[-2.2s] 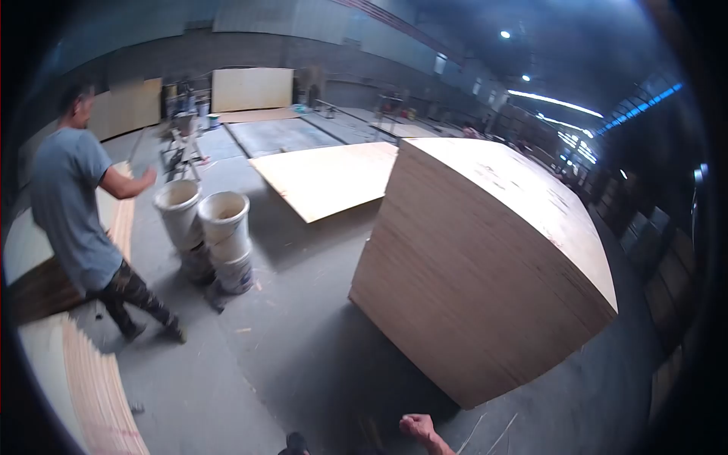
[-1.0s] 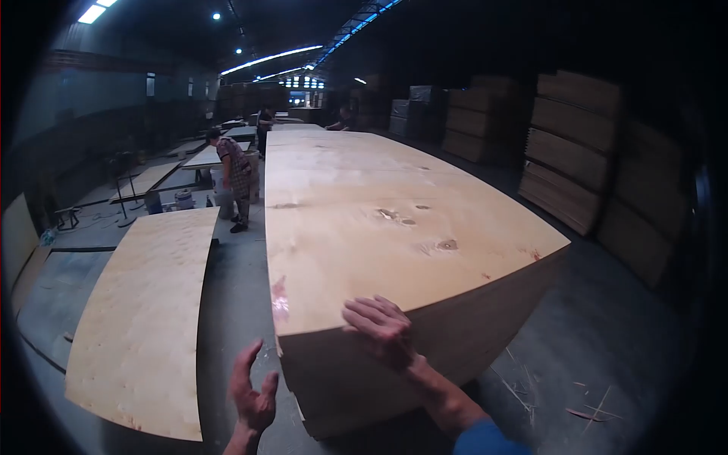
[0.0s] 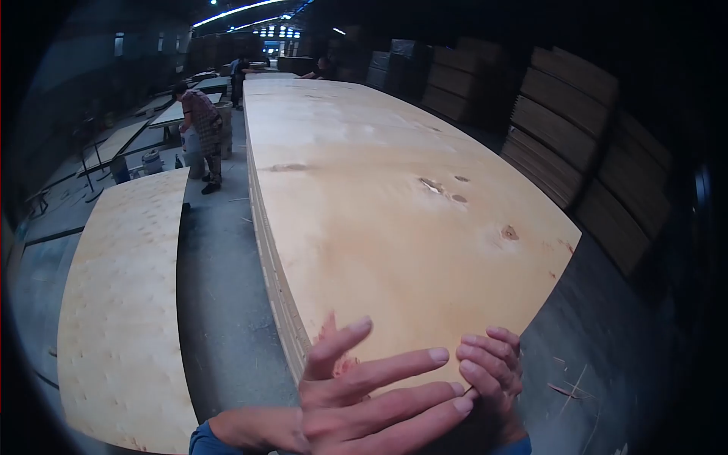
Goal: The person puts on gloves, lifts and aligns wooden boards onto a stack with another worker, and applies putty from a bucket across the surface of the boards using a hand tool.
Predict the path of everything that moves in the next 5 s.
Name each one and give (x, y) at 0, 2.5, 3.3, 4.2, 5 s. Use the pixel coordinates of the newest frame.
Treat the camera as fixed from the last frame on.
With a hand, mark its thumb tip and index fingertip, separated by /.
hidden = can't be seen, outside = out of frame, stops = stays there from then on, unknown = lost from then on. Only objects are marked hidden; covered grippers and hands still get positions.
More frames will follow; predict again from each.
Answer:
knotty plywood sheet: (123, 284) (62, 380) (103, 338) (110, 353) (76, 312)
right hand: (446, 399)/(459, 370) (115, 432)/(118, 434) (199, 450)/(210, 453) (193, 449)/(198, 453) outside

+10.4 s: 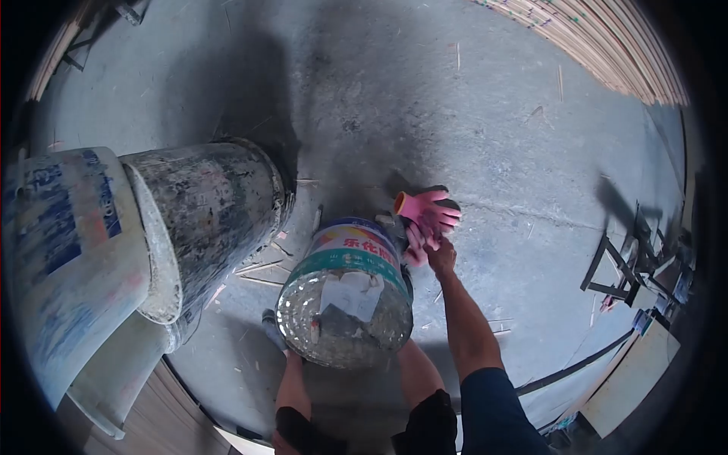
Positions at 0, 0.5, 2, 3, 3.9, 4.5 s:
pink work glove: (419, 241) (407, 227) hidden outside hidden hidden
right hand: (426, 244)/(435, 237) (414, 223)/(413, 218) unknown

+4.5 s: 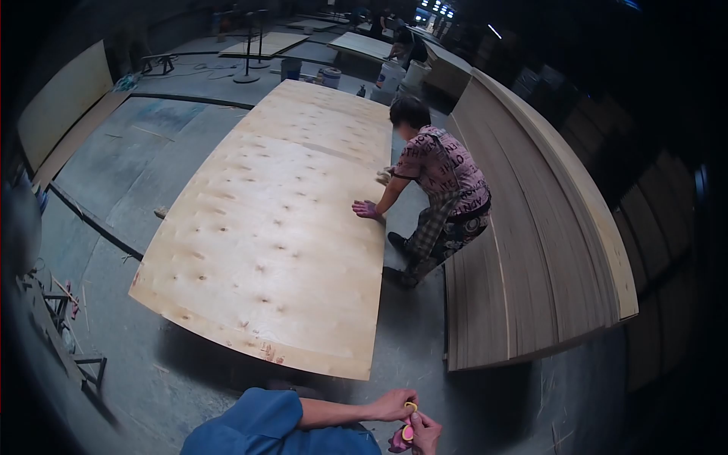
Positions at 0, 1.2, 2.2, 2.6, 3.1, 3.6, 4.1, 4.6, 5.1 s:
pink work glove: (411, 412) (412, 406) (422, 418) (434, 417) (407, 424) (423, 420) (430, 401) (447, 361) (472, 302)
pink work glove: (402, 438) (406, 438) outside (425, 451) hidden hidden hidden hidden hidden
left hand: (413, 408)/(412, 404) (413, 413)/(417, 408) (427, 413)/(428, 415) (438, 438)/(442, 429) outside/(442, 452) (420, 421)/(428, 424) (435, 392)/(442, 402) (467, 351)/(473, 368) (496, 305)/(497, 317)
right hand: (414, 415)/(409, 415) (424, 419)/(419, 417) (453, 445)/(455, 441) (437, 434)/(435, 429) (432, 441)/(427, 435) (414, 430)/(430, 420) (398, 402)/(405, 396) (406, 369)/(419, 360) (422, 323)/(435, 311)

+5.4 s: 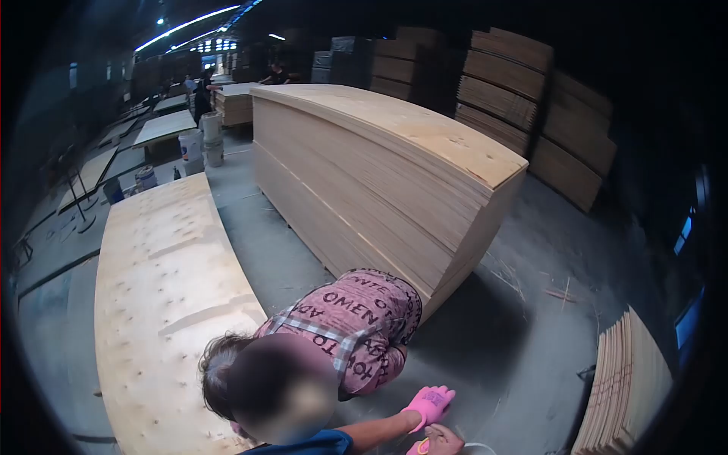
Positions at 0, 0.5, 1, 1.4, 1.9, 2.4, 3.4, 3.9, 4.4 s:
pink work glove: (419, 448) (369, 449) outside outside outside outside outside outside outside
left hand: (447, 408)/(452, 389) (378, 428)/(386, 413) (366, 450)/(376, 440) (389, 428)/(377, 439) outside outside outside outside outside
right hand: (423, 432)/(427, 426) (369, 432)/(371, 426) (341, 434)/(347, 436) (439, 442)/(432, 445) outside/(428, 452) outside outside outside outside/(505, 443)

